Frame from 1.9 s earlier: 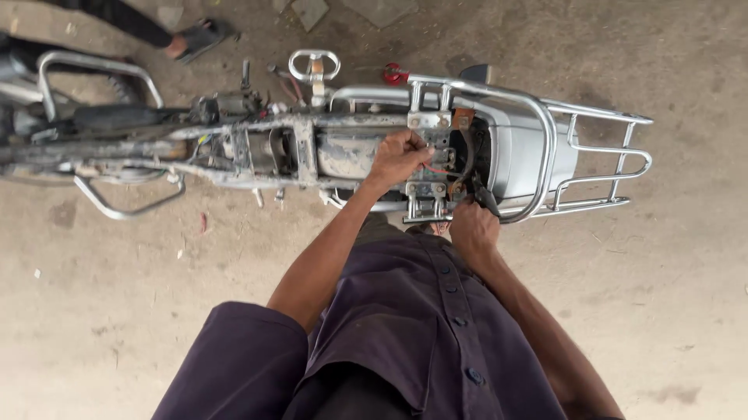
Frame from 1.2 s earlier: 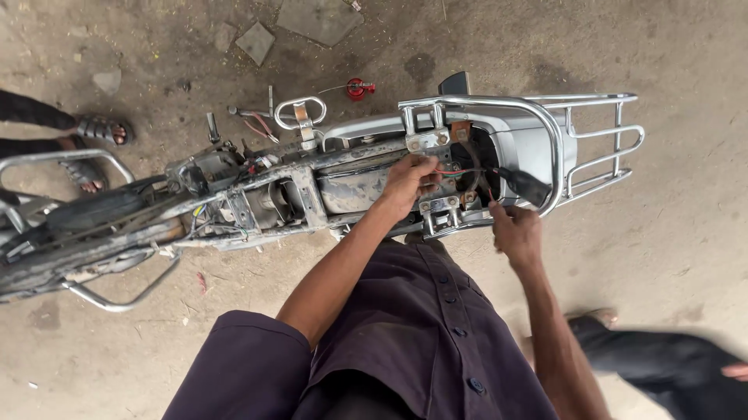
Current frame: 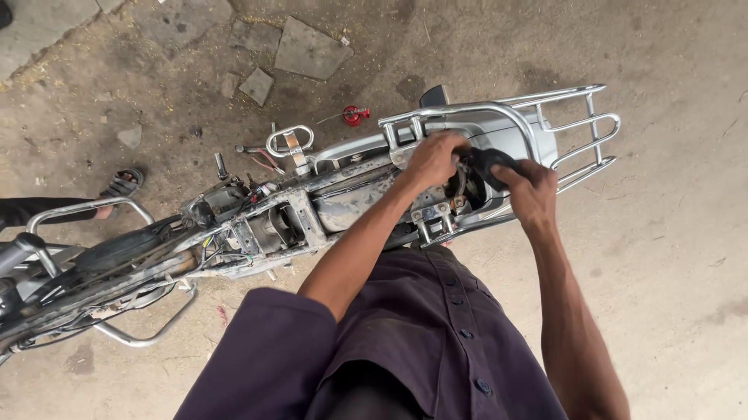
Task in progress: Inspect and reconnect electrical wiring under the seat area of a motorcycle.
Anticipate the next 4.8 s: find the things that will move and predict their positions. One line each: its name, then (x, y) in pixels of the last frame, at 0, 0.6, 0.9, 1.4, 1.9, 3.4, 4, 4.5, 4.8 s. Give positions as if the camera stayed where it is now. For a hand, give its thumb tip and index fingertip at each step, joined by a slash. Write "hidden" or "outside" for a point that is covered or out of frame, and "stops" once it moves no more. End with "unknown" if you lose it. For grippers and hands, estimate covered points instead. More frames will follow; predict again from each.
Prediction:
wiring harness with black rubber boot and connectors: (492, 166) (478, 156) (471, 154) (469, 139) (439, 117) (437, 166) stops
thin red and green wires: (446, 168) (457, 175) (464, 180) (464, 180) (464, 180) (472, 151) (476, 141) (481, 145) (483, 143)
left hand: (458, 159)/(466, 149) (463, 169)/(466, 149) (470, 163)/(471, 141) (472, 156)/(473, 131) (447, 129)/(444, 125) (435, 173)/(435, 161) (432, 187)/(430, 168) (435, 180)/(436, 172) (432, 172)/(437, 164)
right hand: (502, 173)/(505, 173) (474, 164)/(495, 144) (482, 153)/(494, 136) (478, 127)/(477, 121) (503, 152)/(495, 149) (447, 171)/(448, 152) (453, 158)/(449, 149) stops

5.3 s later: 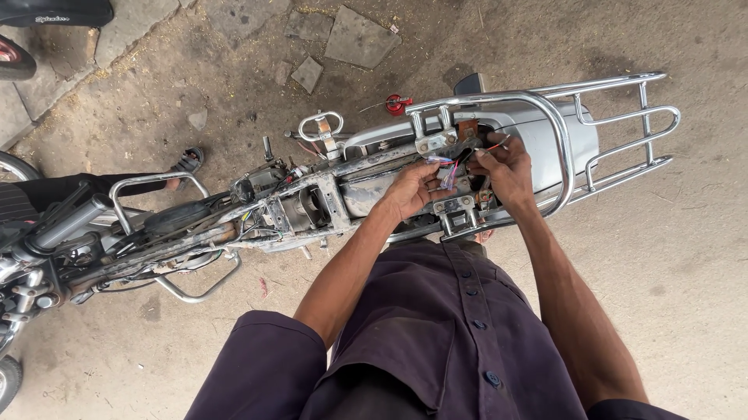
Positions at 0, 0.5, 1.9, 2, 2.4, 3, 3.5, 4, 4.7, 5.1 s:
wiring harness with black rubber boot and connectors: (453, 165) (463, 162) (466, 162) (465, 163) (468, 166) (472, 162) (481, 157) (475, 151) stops
thin red and green wires: (491, 146) (476, 182) (482, 184) (482, 183) (482, 187) hidden hidden (485, 183) stops
left hand: (435, 162)/(444, 163) (441, 172)/(447, 170) (438, 174)/(449, 171) (438, 175)/(448, 171) (448, 183)/(451, 177) (458, 179)/(455, 182) (469, 182)/(477, 172) (469, 161)/(474, 161) stops
right hand: (481, 154)/(486, 139) (456, 194)/(463, 180) (465, 194)/(474, 182) (467, 195)/(474, 186) (477, 203)/(474, 188) (468, 199)/(465, 195) (485, 178)/(479, 174) (487, 190)/(487, 192) stops

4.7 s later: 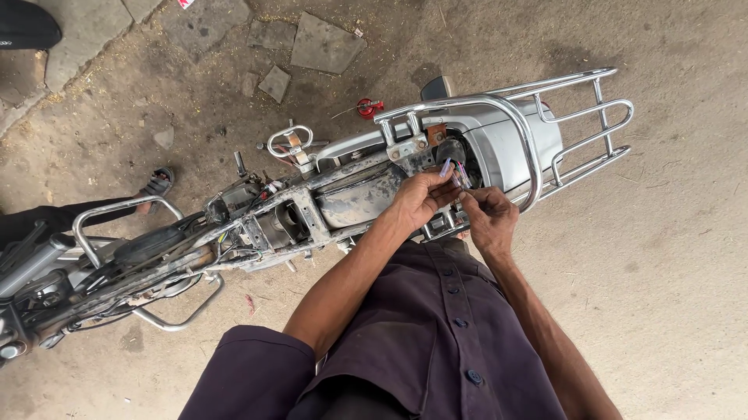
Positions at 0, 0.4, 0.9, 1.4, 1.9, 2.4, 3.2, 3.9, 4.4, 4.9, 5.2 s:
wiring harness with black rubber boot and connectors: (452, 161) (453, 162) (453, 163) (454, 163) (453, 163) (456, 162) (437, 151) (445, 155) (444, 162) (446, 170) (446, 170)
thin red and green wires: (464, 192) (461, 191) (454, 193) (452, 195) (450, 191) (450, 190) (452, 181) (436, 193) (445, 184) (437, 205) (437, 205)
left hand: (448, 171)/(453, 171) (447, 172)/(452, 171) (448, 172)/(452, 175) (449, 170)/(453, 173) (447, 177)/(452, 175) (447, 171)/(454, 171) (423, 155)/(429, 159) (438, 153)/(439, 166) (445, 182)/(444, 183) (445, 175)/(448, 184) (455, 197)/(454, 187)
right hand: (464, 196)/(466, 203) (462, 197)/(465, 200) (455, 198)/(457, 196) (454, 197)/(456, 196) (453, 194)/(454, 194) (450, 195)/(453, 192) (498, 214)/(494, 193) (444, 205)/(443, 195) (451, 190)/(452, 187) (464, 182)/(482, 169) (398, 224)/(405, 194)

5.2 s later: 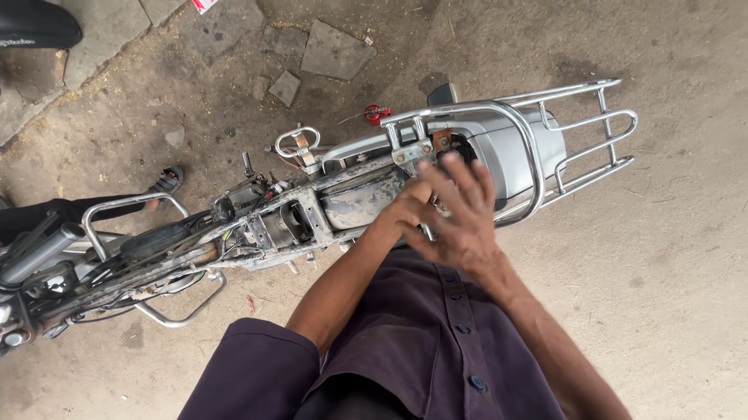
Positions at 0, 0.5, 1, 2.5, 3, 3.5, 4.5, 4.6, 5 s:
wiring harness with black rubber boot and connectors: (449, 169) (449, 168) (454, 169) hidden hidden (493, 151) (468, 150) (468, 150) (454, 141)
thin red and green wires: (439, 204) (438, 204) (441, 205) hidden hidden hidden (483, 181) (482, 181) (475, 177)
left hand: (457, 196)/(456, 186) (449, 178)/(449, 185) (454, 180)/(452, 189) unknown
right hand: (401, 217)/(408, 186) (459, 180)/(473, 161) (461, 195)/(466, 188) unknown

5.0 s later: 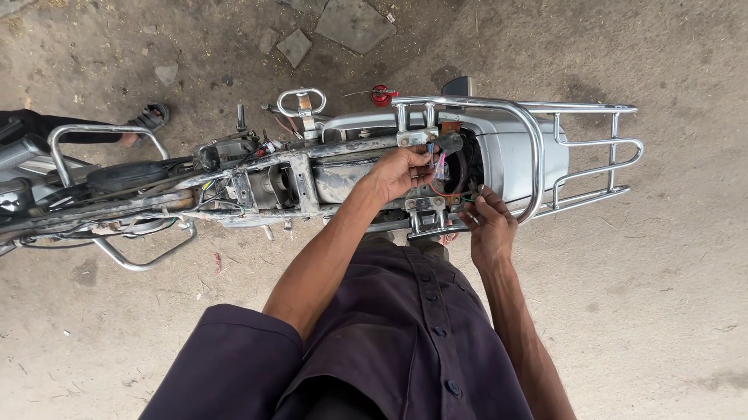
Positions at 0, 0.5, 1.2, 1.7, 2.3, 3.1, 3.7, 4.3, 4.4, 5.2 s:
wiring harness with black rubber boot and connectors: (442, 153) (444, 149) (442, 150) (448, 151) (458, 152) (458, 156) (460, 160) (463, 160) stops
left hand: (429, 155)/(436, 153) (427, 152)/(436, 150) (428, 149)/(436, 151) (434, 149)/(442, 155) (443, 141)/(437, 150) (456, 166)/(448, 172) (455, 174)/(453, 178) (460, 171)/(461, 176) stops
right hand: (480, 200)/(480, 191) (489, 199)/(488, 191) (492, 202)/(491, 194) (483, 199)/(478, 191) (482, 185)/(482, 177) (463, 189)/(459, 175) (458, 195)/(458, 191) (466, 189)/(467, 194) (466, 188)/(466, 194) (452, 192)/(461, 181)

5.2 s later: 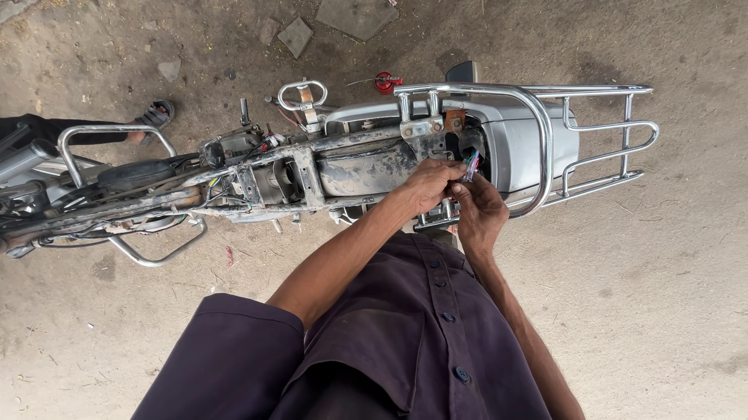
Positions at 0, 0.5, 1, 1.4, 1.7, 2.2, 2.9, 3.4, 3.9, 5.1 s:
thin red and green wires: (455, 190) (449, 191) (450, 193) (450, 192) (469, 197) (473, 204) (475, 193) (477, 189) (472, 187) (460, 187)
left hand: (464, 168)/(471, 170) (457, 171)/(462, 175) (457, 170)/(461, 171) (455, 174)/(460, 172) (450, 162)/(457, 164) (451, 168)/(451, 166) (435, 167)/(441, 165) (443, 176)/(443, 161) (432, 175)/(442, 163) (458, 165)/(451, 166)
right hand: (456, 186)/(466, 174) (455, 186)/(459, 179) (457, 179)/(460, 176) (462, 177)/(462, 180) (470, 176)/(468, 170) (467, 218)/(480, 211) (471, 204)/(481, 205) (473, 196)/(486, 186) (491, 183)/(489, 176) (469, 188)/(470, 181)

